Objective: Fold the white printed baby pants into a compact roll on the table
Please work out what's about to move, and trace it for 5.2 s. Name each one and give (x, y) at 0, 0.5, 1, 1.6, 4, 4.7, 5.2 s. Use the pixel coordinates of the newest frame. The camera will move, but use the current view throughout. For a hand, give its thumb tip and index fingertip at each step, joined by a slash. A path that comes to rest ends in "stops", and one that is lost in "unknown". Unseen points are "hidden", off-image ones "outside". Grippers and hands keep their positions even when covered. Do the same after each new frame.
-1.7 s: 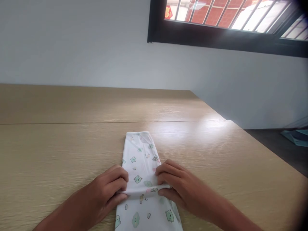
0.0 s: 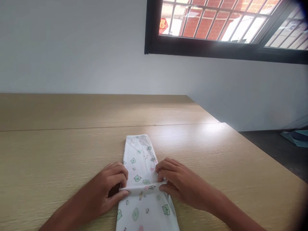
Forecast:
white printed baby pants: (143, 185) (144, 185) (144, 185) (144, 184) hidden hidden (129, 204)
left hand: (126, 189)/(123, 192) (126, 191)/(122, 193) (128, 195)/(124, 195) (130, 156)/(132, 149) unknown
right hand: (160, 186)/(161, 185) (161, 188)/(161, 186) (162, 189)/(162, 186) (155, 152)/(155, 150) unknown

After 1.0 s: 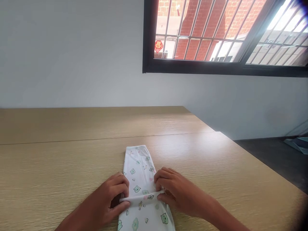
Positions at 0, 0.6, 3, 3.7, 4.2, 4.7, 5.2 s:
white printed baby pants: (142, 192) (142, 192) hidden hidden (128, 212) (125, 197) (123, 173)
left hand: (127, 203)/(123, 203) (130, 165)/(131, 158) unknown
right hand: (160, 197)/(160, 194) (153, 160)/(153, 158) unknown

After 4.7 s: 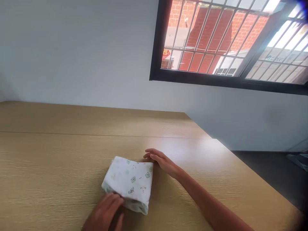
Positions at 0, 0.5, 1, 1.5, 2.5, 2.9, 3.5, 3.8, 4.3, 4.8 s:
white printed baby pants: (130, 182) (129, 163) (131, 158) (131, 159) (131, 159) (131, 158) (130, 157) (130, 157) (130, 159) (131, 161)
right hand: (151, 154)/(146, 153) (154, 170)/(151, 170) (148, 171)/(149, 175) (146, 168)/(148, 174) (144, 167)/(144, 167) (143, 169)/(143, 169) (145, 171)/(143, 164) (145, 171)/(143, 165) (145, 172)/(142, 166) (145, 175)/(142, 168)

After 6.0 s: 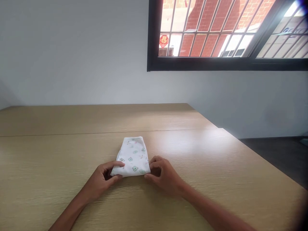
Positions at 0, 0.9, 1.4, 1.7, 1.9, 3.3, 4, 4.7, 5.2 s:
white printed baby pants: (133, 158) (135, 164) (133, 152) (138, 167) (138, 182) stops
left hand: (121, 174)/(123, 165) (124, 173)/(128, 161) (131, 148)/(134, 140) (110, 200)/(107, 204) (115, 201)/(123, 193) (135, 176)/(135, 179) (128, 177)/(130, 179) (128, 178)/(129, 179) (132, 179)/(133, 178)
right hand: (145, 178)/(150, 178) (146, 166)/(156, 175) (144, 145)/(146, 150) (162, 187)/(156, 183) (181, 214)/(165, 210) (142, 177)/(141, 176) (148, 175)/(147, 175) (150, 177)/(149, 175) (149, 178)/(147, 175)

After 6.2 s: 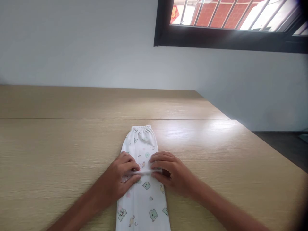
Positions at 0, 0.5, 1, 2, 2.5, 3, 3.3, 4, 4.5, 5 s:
white printed baby pants: (142, 181) (142, 180) (142, 180) (144, 178) (145, 180) (144, 180) (142, 168) (142, 161) stops
left hand: (139, 173)/(140, 173) (131, 170)/(132, 172) (131, 170)/(130, 173) (139, 173)/(145, 173) (138, 180)/(141, 182) (137, 179)/(140, 180) (121, 148)/(129, 158) (129, 159)/(130, 144) (130, 186)/(134, 171) (129, 179)/(133, 172)

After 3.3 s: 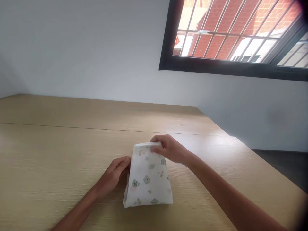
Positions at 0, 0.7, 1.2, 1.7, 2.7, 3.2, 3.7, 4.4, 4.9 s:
white printed baby pants: (149, 178) (147, 172) (147, 172) (148, 172) (147, 173) (149, 178) (149, 178) (148, 178) (148, 176)
left hand: (131, 158)/(137, 168) (137, 168)/(137, 155) (138, 194)/(140, 181) (136, 188)/(139, 183) (130, 195)/(138, 187) (127, 202)/(138, 192) unknown
right hand: (152, 148)/(151, 150) (149, 145)/(148, 143) (168, 183)/(167, 178) (168, 195)/(165, 191) (170, 195)/(163, 191) (172, 204)/(165, 196) (173, 188)/(169, 185) (164, 177)/(159, 175) (161, 179)/(159, 172)

